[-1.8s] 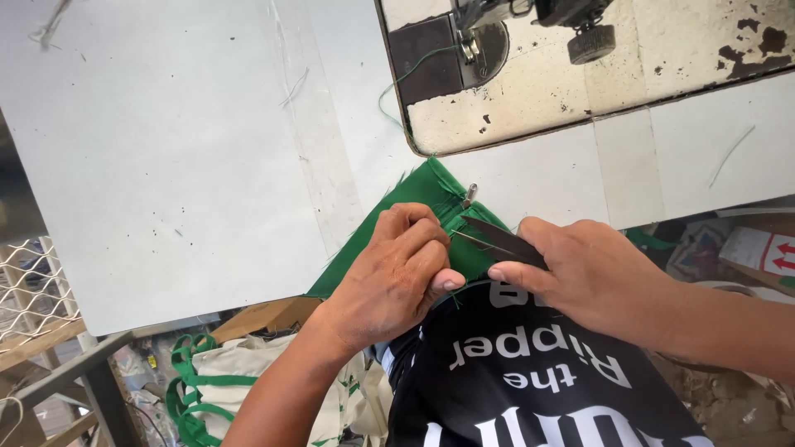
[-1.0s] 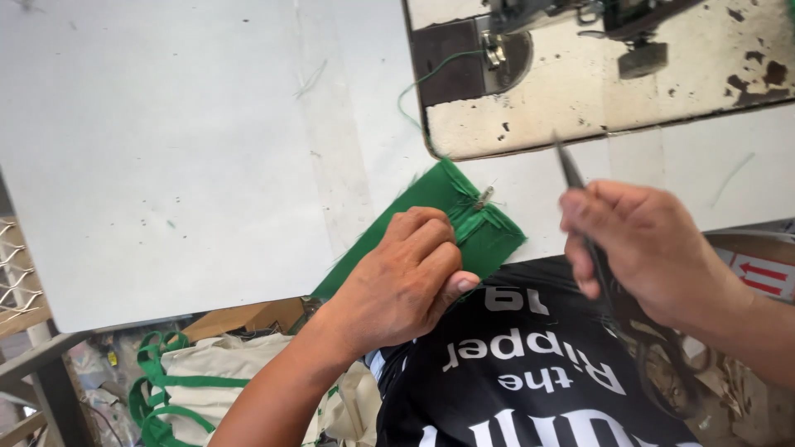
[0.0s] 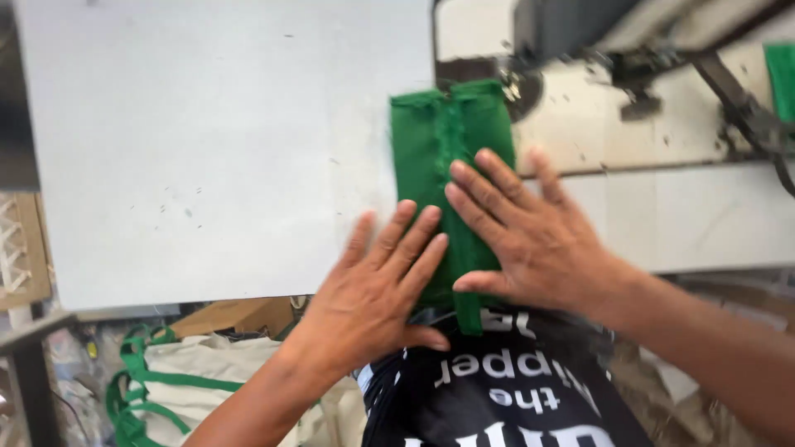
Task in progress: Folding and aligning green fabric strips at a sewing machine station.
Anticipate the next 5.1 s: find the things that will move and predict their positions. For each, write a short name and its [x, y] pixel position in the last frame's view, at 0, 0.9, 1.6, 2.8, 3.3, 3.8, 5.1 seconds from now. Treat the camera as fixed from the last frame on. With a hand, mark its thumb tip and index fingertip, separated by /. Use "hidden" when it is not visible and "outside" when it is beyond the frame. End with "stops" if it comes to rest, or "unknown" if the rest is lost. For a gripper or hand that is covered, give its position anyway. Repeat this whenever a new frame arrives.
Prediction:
green zippered fabric panel: [452, 186] [727, 381] [643, 357] outside hidden hidden hidden
left hand: [443, 324]/[445, 236] [678, 331]/[682, 325] [627, 398]/[645, 343] outside outside outside unknown
right hand: [457, 296]/[459, 189] outside [705, 328]/[673, 317] outside unknown

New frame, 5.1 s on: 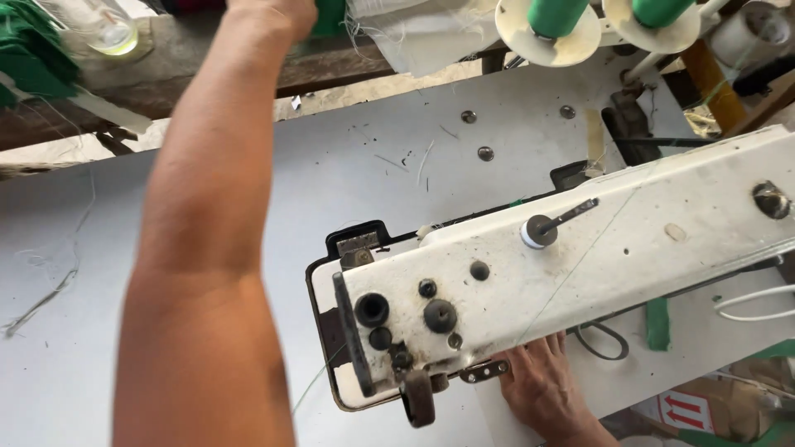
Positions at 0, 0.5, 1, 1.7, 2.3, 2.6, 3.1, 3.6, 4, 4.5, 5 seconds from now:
green zipper tape: hidden [249, 394] outside [315, 423] outside outside outside [343, 446] outside outside outside
green fabric strip: hidden [266, 399] outside [357, 441] outside outside outside outside outside outside outside
green fabric strip: hidden hidden hidden hidden [351, 442] [350, 444] outside outside outside stops
right hand: [512, 356]/[500, 335] [487, 334]/[495, 307] [491, 330]/[490, 309] [487, 324]/[488, 314] outside outside outside [479, 441]/[474, 446] outside outside outside

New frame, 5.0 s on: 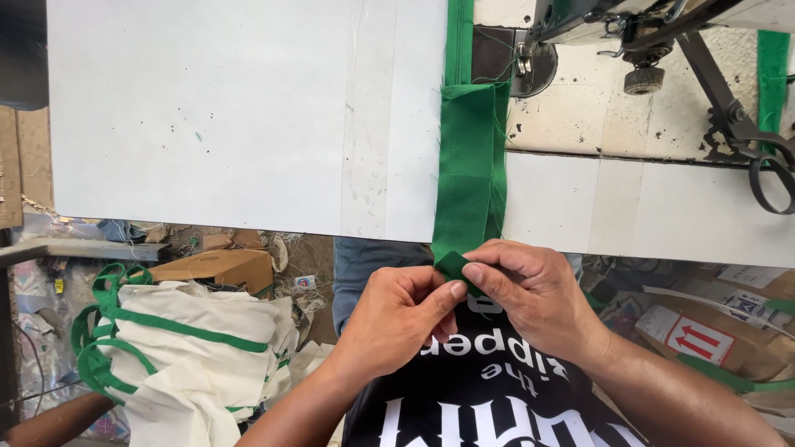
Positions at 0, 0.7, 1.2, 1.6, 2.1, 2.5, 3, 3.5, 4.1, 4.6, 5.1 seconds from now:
green zipper tape: [450, 155] [489, 173] [488, 204] [504, 199] [524, 192] [523, 197] [501, 249] [511, 254] [506, 328] [384, 120] [370, 131]
green fabric strip: [467, 186] [499, 203] [501, 265] [510, 229] [519, 237] [518, 243] [568, 228] [546, 328] [652, 261] [677, 166] [711, 43]
green fabric strip: [497, 186] [530, 199] [527, 255] [539, 193] [554, 213] [556, 213] [487, 269] [498, 269] [541, 314] [428, 146] [411, 127]
left hand: [466, 286]/[452, 319] [468, 290]/[462, 328] [501, 401]/[458, 400] [450, 343]/[406, 345] [477, 325]/[490, 281] [467, 298]/[445, 315] [432, 331]/[413, 347] [475, 290]/[450, 241] [456, 336]/[444, 343] [400, 118]/[412, 104] [358, 194]/[365, 185]
right hand: [471, 271]/[459, 270] [470, 317]/[503, 304] [509, 331]/[543, 334] [536, 243]/[562, 260] [497, 333]/[509, 310] [478, 355]/[502, 333] [662, 197]/[657, 228] [631, 350]/[602, 338] [612, 247]/[607, 265] unknown

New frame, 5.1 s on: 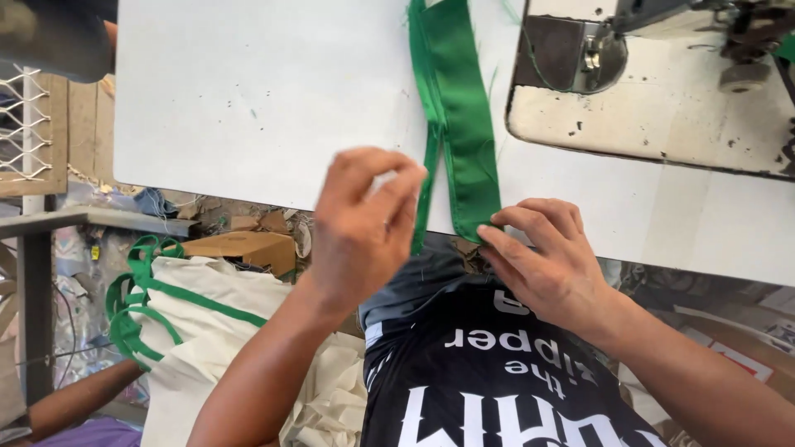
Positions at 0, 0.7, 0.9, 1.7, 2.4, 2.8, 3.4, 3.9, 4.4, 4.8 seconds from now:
green zipper tape: [431, 118] [475, 178] [489, 183] [490, 177] [487, 166] [487, 181] [474, 152] [495, 185] [542, 259] [551, 283]
green fabric strip: [466, 118] [507, 236] [542, 253] [541, 249] [532, 243] [526, 231] [536, 191] [593, 185] [626, 227] [647, 263]
left hand: [413, 181]/[421, 172] [513, 258]/[518, 234] [522, 261]/[538, 226] [534, 234]/[541, 225] [518, 220]/[538, 205] [464, 157]/[494, 118] [461, 152]/[453, 106] [488, 195]/[461, 205] [532, 270]/[503, 283] [539, 284]/[518, 303]
right hand: [485, 242]/[485, 230] [527, 260]/[527, 242] [579, 217]/[558, 227] [558, 225]/[548, 220] [560, 208]/[550, 206] [563, 212]/[554, 208] [598, 226]/[591, 208] [652, 255]/[648, 241] [566, 268]/[558, 302] [553, 313]/[558, 307]

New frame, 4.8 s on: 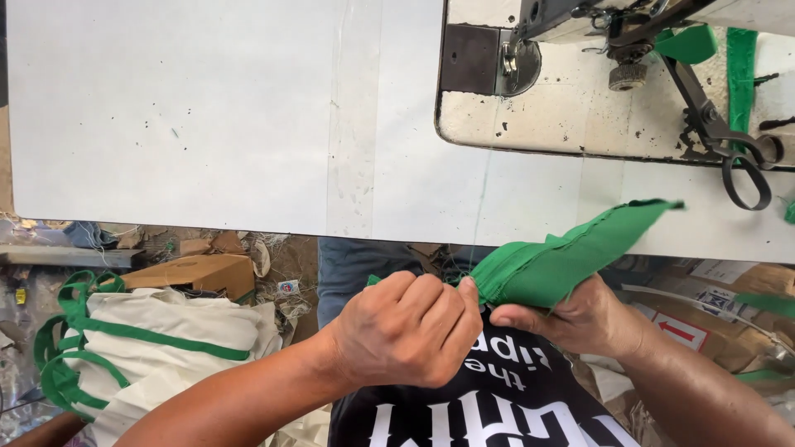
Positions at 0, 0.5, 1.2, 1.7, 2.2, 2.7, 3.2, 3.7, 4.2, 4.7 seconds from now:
large metal scissors: [708, 119] [708, 119] [708, 119] [730, 152] [574, 297] [576, 294] [652, 238] [745, 126] stops
green zipper tape: [482, 283] [506, 316] [448, 295] [470, 257] [489, 246] [490, 242] [492, 264] [492, 259] [499, 337] [436, 298]
green fabric strip: [571, 255] [595, 328] [444, 271] [458, 282] [465, 234] [470, 227] [474, 245] [473, 245] [518, 316] [591, 296]
left hand: [475, 285]/[460, 305] [489, 357]/[480, 331] [436, 308]/[440, 324] [461, 256]/[469, 278] [490, 269]/[515, 273] [498, 274]/[444, 304] [492, 268]/[465, 295] [511, 281]/[499, 288] [527, 398]/[484, 394] [405, 327]/[391, 294]
right hand: [495, 311]/[501, 304] [511, 315]/[535, 311] [590, 214]/[600, 200] [691, 153]/[688, 164] [523, 282]/[550, 285] [519, 280]/[546, 284] [608, 216]/[608, 219] [593, 208]/[615, 219] [524, 386]/[544, 398] [631, 335]/[615, 342]

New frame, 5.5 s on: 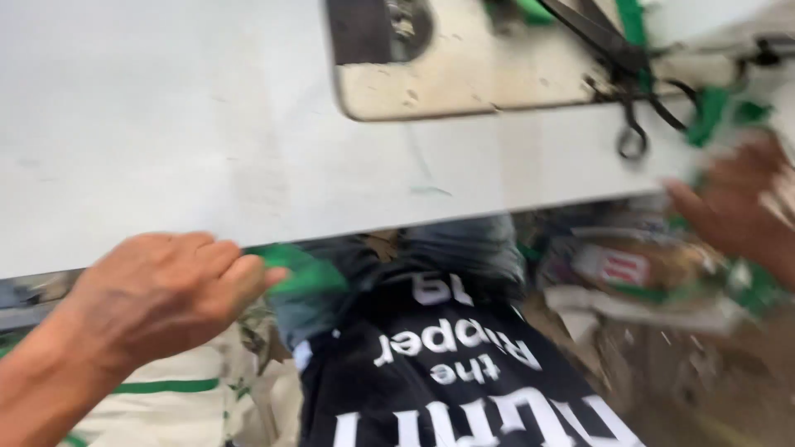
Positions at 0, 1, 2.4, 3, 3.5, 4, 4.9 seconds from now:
green zipper tape: [298, 271] [385, 218] [87, 186] outside [280, 70] [307, 136] [392, 179]
green fabric strip: [733, 118] [530, 55] [530, 55] [530, 55] [545, 94] [543, 95] [574, 84]
left hand: [334, 343]/[298, 348] [377, 215]/[392, 223] [121, 212]/[62, 128] outside [284, 51]/[317, 10] [324, 146]/[335, 124] [365, 273]/[376, 257]
right hand: [612, 279]/[649, 286] [414, 196]/[408, 189] [534, 67]/[546, 54] outside [433, 83]/[451, 37] [414, 114]/[434, 26] [444, 288]/[418, 205]

